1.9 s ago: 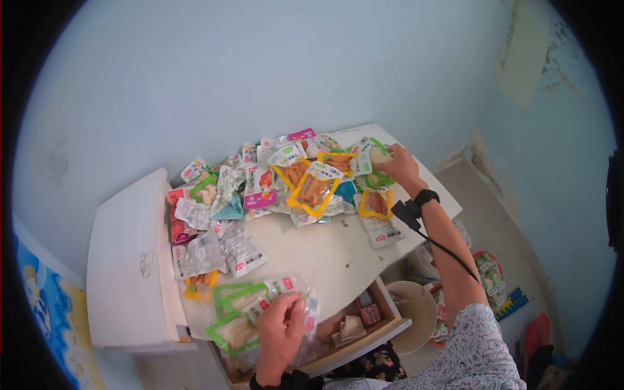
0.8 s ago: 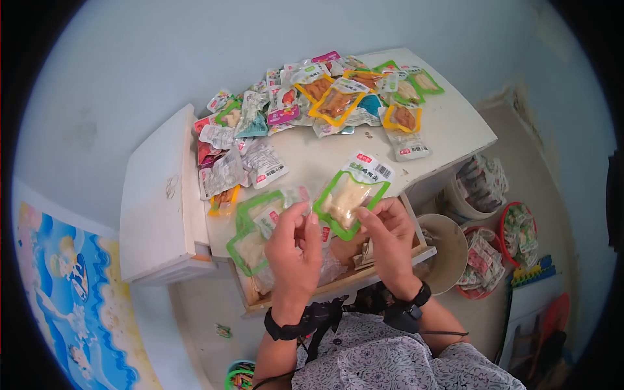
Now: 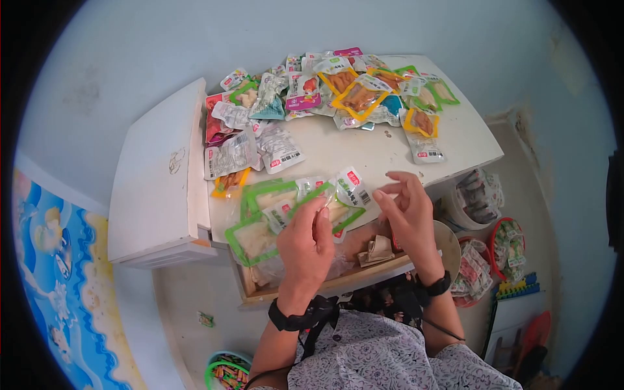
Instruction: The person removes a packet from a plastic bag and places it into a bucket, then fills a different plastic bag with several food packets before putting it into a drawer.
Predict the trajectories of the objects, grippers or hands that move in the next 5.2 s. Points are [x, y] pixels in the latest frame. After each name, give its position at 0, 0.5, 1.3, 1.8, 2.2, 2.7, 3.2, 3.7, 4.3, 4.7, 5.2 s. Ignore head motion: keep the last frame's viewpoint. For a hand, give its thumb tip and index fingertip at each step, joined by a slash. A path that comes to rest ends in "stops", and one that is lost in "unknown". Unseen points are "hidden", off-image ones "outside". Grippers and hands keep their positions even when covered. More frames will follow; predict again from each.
clear zip bag with green food packets: [278, 216] [280, 217] [304, 157] [332, 156] [338, 154] [323, 159] [326, 171] [341, 206] [340, 206] [324, 196] [295, 152]
left hand: [324, 213]/[323, 202] [327, 208]/[326, 199] [245, 150]/[248, 132] [328, 205]/[276, 141] [343, 202]/[328, 173] [346, 201]/[323, 166] [336, 203]/[305, 163] [319, 211]/[299, 187] [319, 218]/[295, 183] [322, 207]/[303, 172] [312, 188]/[295, 169]
right hand: [379, 192]/[388, 179] [336, 224]/[337, 216] [322, 137]/[315, 120] [368, 129]/[353, 130] [383, 158]/[368, 114] [364, 198]/[362, 152] [357, 200]/[355, 163] [357, 197]/[351, 170] [358, 208]/[353, 181] [347, 203]/[342, 172] [327, 189]/[332, 161]

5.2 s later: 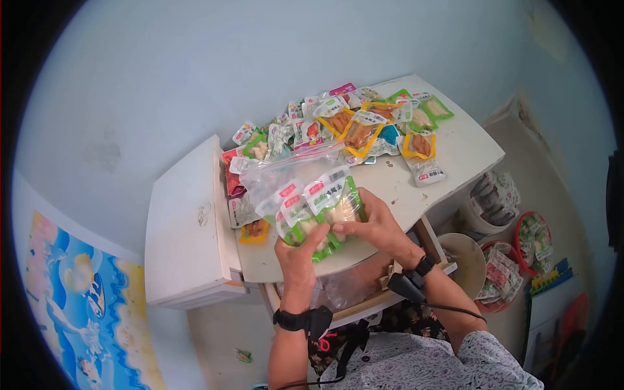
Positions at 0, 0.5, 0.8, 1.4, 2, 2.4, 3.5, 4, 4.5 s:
clear zip bag with green food packets: [304, 198] [316, 195] [315, 193] [314, 210] [338, 231] [312, 212] [322, 232] [335, 239] [332, 239]
green-edged food packet: [415, 117] [415, 117] [415, 117] [415, 117] [415, 117] [415, 117] [412, 113] [433, 113] [376, 114]
left hand: [323, 227]/[308, 212] [334, 245]/[317, 212] [329, 236]/[309, 209] [320, 237]/[303, 212] [329, 247]/[317, 224] [327, 246]/[311, 220] [321, 249]/[313, 229] [327, 253]/[316, 231] [327, 251]/[316, 228]
right hand: [335, 226]/[338, 201] [346, 222]/[342, 187] [339, 223]/[341, 194] [342, 224]/[336, 189] [345, 239]/[340, 210] [344, 238]/[345, 215] [408, 114]/[422, 96] [439, 105]/[443, 87] [410, 104]/[409, 96]

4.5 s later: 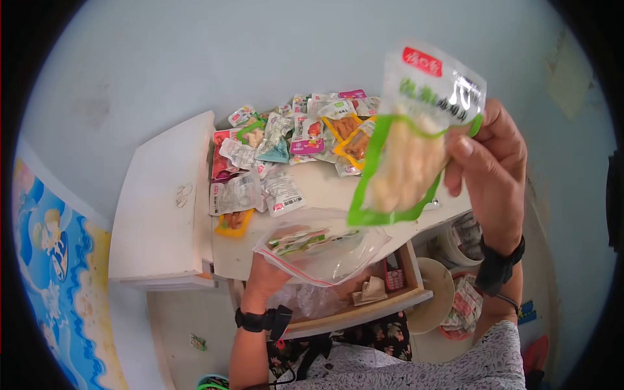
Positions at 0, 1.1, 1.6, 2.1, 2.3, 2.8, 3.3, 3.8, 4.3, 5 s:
clear zip bag with green food packets: [317, 248] [319, 226] [317, 228] [323, 220] [325, 217] [324, 214] [319, 210] [310, 199] [318, 203] [304, 197]
green-edged food packet: [417, 138] [328, 207] [328, 197] [329, 223] [327, 219] [331, 218] [336, 224] hidden hidden hidden
left hand: [310, 259]/[301, 233] [314, 260]/[301, 227] [312, 260]/[298, 228] [313, 262]/[302, 226] [313, 261]/[301, 225] [314, 258]/[301, 220] [316, 259]/[308, 229] [311, 249]/[306, 227] [278, 238]/[295, 217] [325, 254]/[316, 223]
right hand: [454, 139]/[453, 129] [365, 209]/[361, 185] [367, 218]/[371, 209] [383, 178]/[378, 176] [388, 175]/[380, 172] [383, 174]/[376, 174] [373, 157]/[366, 140] [330, 246]/[337, 210] [351, 230]/[375, 205] [347, 215]/[357, 188]

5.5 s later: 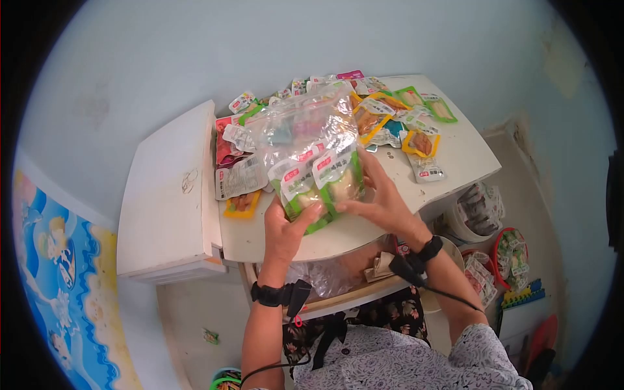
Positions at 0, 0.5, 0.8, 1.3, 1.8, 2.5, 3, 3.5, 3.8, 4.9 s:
clear zip bag with green food packets: [310, 158] [311, 165] [319, 159] [330, 161] [336, 136] [342, 155] [338, 166] [339, 167] [355, 165] [324, 174]
left hand: [318, 205]/[309, 188] [330, 215]/[318, 191] [334, 212]/[325, 190] [328, 218]/[323, 190] [314, 216]/[299, 177] [317, 206]/[319, 199] [313, 208]/[310, 214] [312, 212]/[309, 214] [305, 216]/[300, 216] [331, 222]/[319, 193]
right hand: [338, 208]/[356, 145] [343, 201]/[370, 143] [348, 199]/[371, 158] [356, 205]/[355, 168] [362, 178]/[383, 152] [347, 190]/[365, 165] [352, 196]/[367, 164] [351, 201]/[367, 158] [358, 198]/[357, 165] [354, 216]/[341, 179]

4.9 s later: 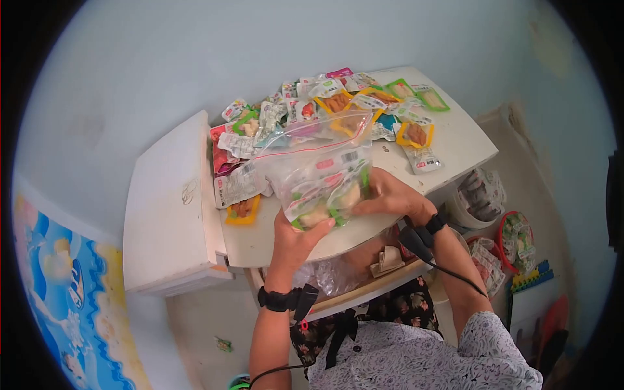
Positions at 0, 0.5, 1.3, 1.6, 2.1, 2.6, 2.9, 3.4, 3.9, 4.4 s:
clear zip bag with green food packets: [320, 174] [316, 166] [325, 176] [328, 171] [339, 176] [342, 168] [344, 158] [343, 162] [334, 164] [336, 172]
left hand: [331, 221]/[317, 193] [333, 204]/[316, 186] [337, 214]/[323, 191] [339, 210]/[327, 189] [331, 193]/[319, 171] [281, 162]/[292, 157] [254, 151]/[268, 146] [321, 181]/[319, 163] [303, 173]/[308, 167] [306, 171]/[280, 147]
right hand: [354, 213]/[338, 177] [343, 215]/[366, 157] [359, 211]/[354, 175] [358, 191]/[349, 149] [361, 167]/[354, 164] [378, 120]/[367, 133] [393, 98]/[379, 114] [399, 102]/[384, 110] [376, 149]/[368, 148] [367, 147]/[375, 149]

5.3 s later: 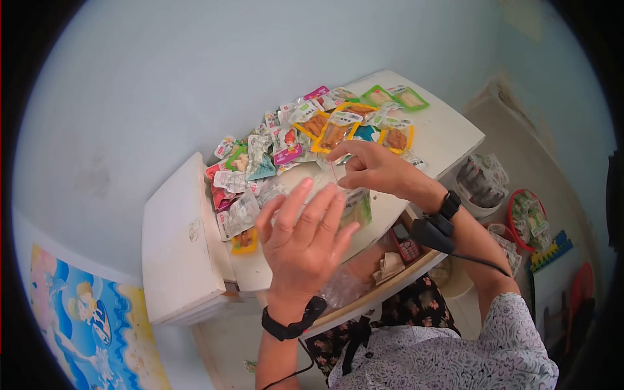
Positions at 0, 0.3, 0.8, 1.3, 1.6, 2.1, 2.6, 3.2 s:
clear zip bag with green food packets: [327, 193] [321, 206] [332, 207] [315, 225] [314, 231] [470, 191] [472, 245] hidden
left hand: [349, 227]/[340, 197] [294, 210]/[258, 180] [328, 225]/[313, 191] [321, 234]/[302, 188] [325, 246]/[312, 204] [336, 236]/[325, 197] [314, 227]/[306, 208] [313, 225]/[306, 215]
right hand: [347, 181]/[333, 161] [349, 180]/[336, 163] [348, 182]/[337, 168] [329, 225]/[327, 209] [332, 217]/[339, 210] [494, 182]/[493, 177] [482, 244]/[484, 244] [459, 265]/[458, 265]

